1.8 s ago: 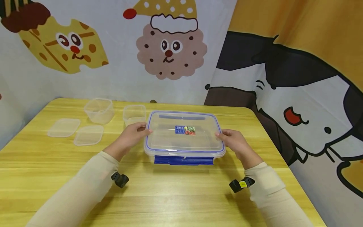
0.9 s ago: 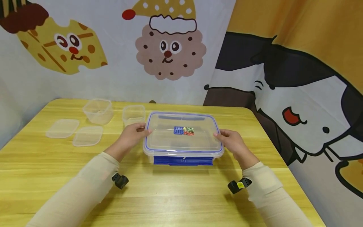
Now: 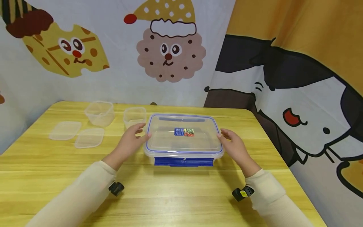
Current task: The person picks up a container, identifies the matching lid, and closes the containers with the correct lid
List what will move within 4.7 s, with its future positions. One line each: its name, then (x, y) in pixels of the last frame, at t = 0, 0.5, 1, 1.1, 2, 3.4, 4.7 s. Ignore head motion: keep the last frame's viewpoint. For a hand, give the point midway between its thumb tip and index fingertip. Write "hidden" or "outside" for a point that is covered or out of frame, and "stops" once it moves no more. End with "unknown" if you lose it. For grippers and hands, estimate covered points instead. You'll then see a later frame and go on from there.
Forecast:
left hand: (148, 128) (151, 136) (158, 147) (160, 150) (159, 158) (159, 157) (159, 154)
right hand: (221, 132) (222, 137) (217, 148) (215, 152) (210, 160) (211, 159) (210, 157)

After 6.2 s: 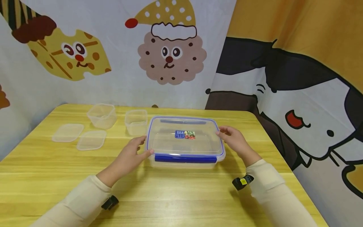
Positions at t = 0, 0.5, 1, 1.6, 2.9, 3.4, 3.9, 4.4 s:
large clear container with blue-latched lid: (185, 141) (188, 139) (191, 136) (193, 134) stops
left hand: (150, 143) (154, 138) (158, 131) (160, 125) (158, 123) (169, 139) (174, 138) (174, 134)
right hand: (219, 130) (222, 130) (226, 130) (228, 130) (234, 128) (231, 123) (229, 124) (229, 129)

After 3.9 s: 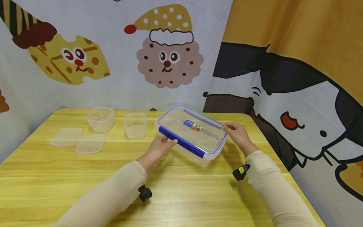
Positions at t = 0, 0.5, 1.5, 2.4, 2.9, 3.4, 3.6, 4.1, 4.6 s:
left hand: (173, 140) (172, 136) (170, 128) (170, 123) (168, 130) (168, 141) stops
right hand: (226, 126) (226, 131) (222, 140) (215, 150) (221, 134) (219, 120) (216, 117) (214, 114) (213, 114)

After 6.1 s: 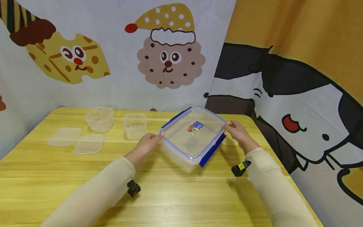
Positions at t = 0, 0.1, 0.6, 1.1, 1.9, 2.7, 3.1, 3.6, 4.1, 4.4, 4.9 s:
left hand: (161, 136) (162, 140) (168, 151) (166, 147) (165, 137) (162, 129) (163, 126) (160, 126) (162, 132) (169, 141) (169, 151)
right hand: (228, 123) (228, 122) (222, 123) (222, 127) (227, 138) (225, 144) (225, 145) (227, 142) (229, 142) (225, 146) (222, 150)

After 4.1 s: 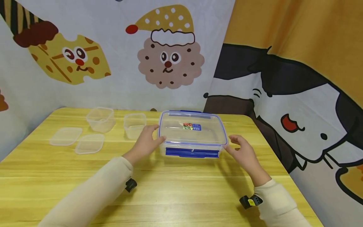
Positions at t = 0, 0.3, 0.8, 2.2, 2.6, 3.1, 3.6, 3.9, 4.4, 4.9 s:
left hand: (162, 131) (168, 140) (169, 150) (168, 149) (168, 148) (169, 146) (168, 145) (169, 145) (168, 139) (160, 131)
right hand: (229, 141) (224, 145) (221, 150) (220, 151) (219, 150) (220, 148) (220, 148) (220, 147) (224, 141) (229, 135)

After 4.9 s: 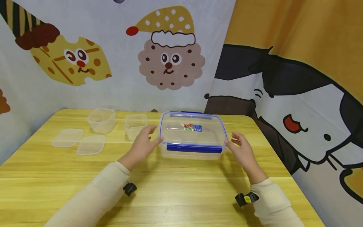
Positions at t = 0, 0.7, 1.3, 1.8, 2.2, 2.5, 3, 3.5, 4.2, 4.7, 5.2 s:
large clear container with blue-latched lid: (193, 135) (193, 135) (193, 134) (197, 132) (203, 127) (208, 124) (211, 122) (214, 121) (218, 121) stops
left hand: (160, 132) (160, 135) (160, 138) (164, 134) (172, 131) (178, 128) (183, 125) (186, 124) (190, 123) stops
right hand: (230, 136) (227, 143) (226, 142) (230, 139) (236, 133) (241, 130) (244, 128) (245, 127) stops

